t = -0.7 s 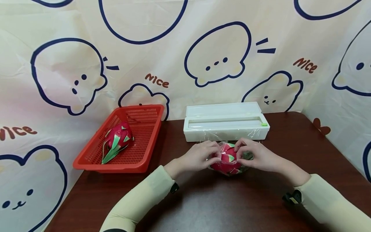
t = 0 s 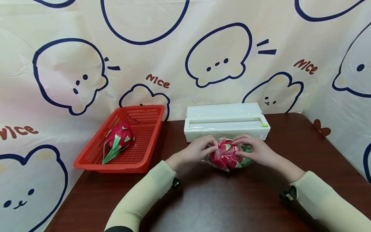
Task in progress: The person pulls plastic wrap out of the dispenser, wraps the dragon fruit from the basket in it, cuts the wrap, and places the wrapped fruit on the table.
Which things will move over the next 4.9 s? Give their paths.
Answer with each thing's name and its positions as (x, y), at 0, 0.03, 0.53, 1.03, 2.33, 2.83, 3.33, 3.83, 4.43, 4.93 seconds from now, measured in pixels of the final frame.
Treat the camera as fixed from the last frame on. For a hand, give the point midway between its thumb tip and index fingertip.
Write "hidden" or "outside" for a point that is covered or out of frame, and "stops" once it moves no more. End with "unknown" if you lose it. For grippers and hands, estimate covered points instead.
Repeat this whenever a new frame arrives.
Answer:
pink dragon fruit: (228, 155) (228, 155) (225, 149) (225, 148) (229, 146) (228, 145) (227, 144) (226, 146) stops
clear plastic wrap sheet: (225, 153) (225, 153) (220, 149) (219, 148) (225, 145) (225, 145) (224, 145) (221, 148) stops
left hand: (214, 149) (214, 148) (210, 140) (208, 135) (220, 141) (218, 141) (217, 141) (208, 141) (201, 156) (198, 149)
right hand: (230, 150) (230, 149) (225, 145) (223, 143) (234, 144) (233, 143) (230, 141) (221, 142) stops

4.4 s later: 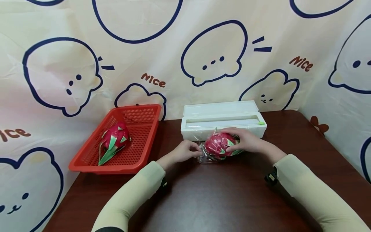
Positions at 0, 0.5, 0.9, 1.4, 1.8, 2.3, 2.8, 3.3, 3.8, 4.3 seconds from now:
clear plastic wrap sheet: (217, 148) (217, 148) (218, 147) (219, 146) (218, 146) (218, 147) (225, 146) stops
left hand: (198, 155) (195, 148) (201, 145) (207, 140) (208, 141) (208, 142) (205, 135) (218, 119) (232, 114) (241, 116)
right hand: (219, 141) (219, 142) (218, 142) (218, 142) (219, 141) (220, 141) (230, 129) (252, 116) (252, 120) (253, 121)

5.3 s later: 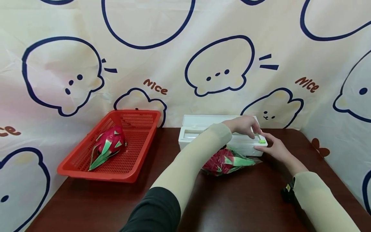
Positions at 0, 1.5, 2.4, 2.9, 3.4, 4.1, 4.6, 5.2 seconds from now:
small green slide cutter: (262, 141) (263, 140) (250, 140) (241, 140) (223, 139) (201, 139) (197, 139) (195, 138)
left hand: (254, 137) (258, 140) (245, 140) (235, 139) (219, 139) (197, 139) (194, 139) (192, 138)

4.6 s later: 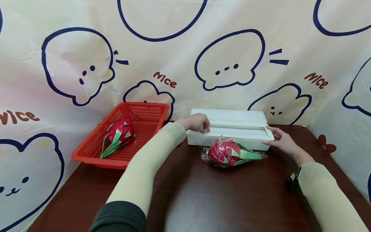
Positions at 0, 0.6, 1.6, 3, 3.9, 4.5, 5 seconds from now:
small green slide cutter: (206, 132) (204, 131) (195, 131) hidden hidden hidden (191, 131)
left hand: (202, 132) (200, 131) (191, 131) (197, 126) (200, 134) (211, 134) (218, 138)
right hand: (261, 132) (262, 133) (262, 133) (266, 130) (262, 137) (253, 133) (239, 141)

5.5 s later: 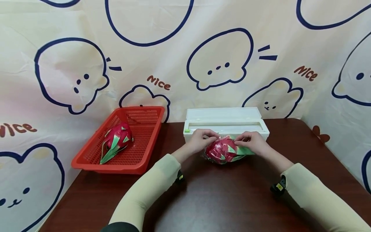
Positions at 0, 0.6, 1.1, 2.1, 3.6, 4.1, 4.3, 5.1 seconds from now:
left hand: (213, 137) (211, 144) (212, 149) (219, 148) (219, 144) stops
right hand: (232, 141) (235, 140) (234, 146) (240, 146) (252, 143) (244, 148) (244, 148) (241, 145)

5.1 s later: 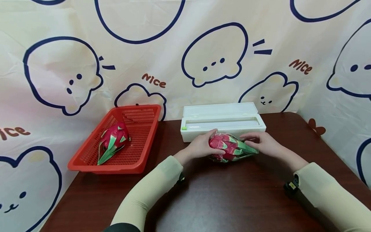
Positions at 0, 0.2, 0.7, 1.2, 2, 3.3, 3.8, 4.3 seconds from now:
left hand: (217, 140) (220, 140) (209, 134) (203, 149) (201, 149) (203, 142) (213, 144) (212, 147)
right hand: (238, 141) (231, 144) (229, 145) (230, 144) (229, 145) (230, 143) (231, 146) (230, 150)

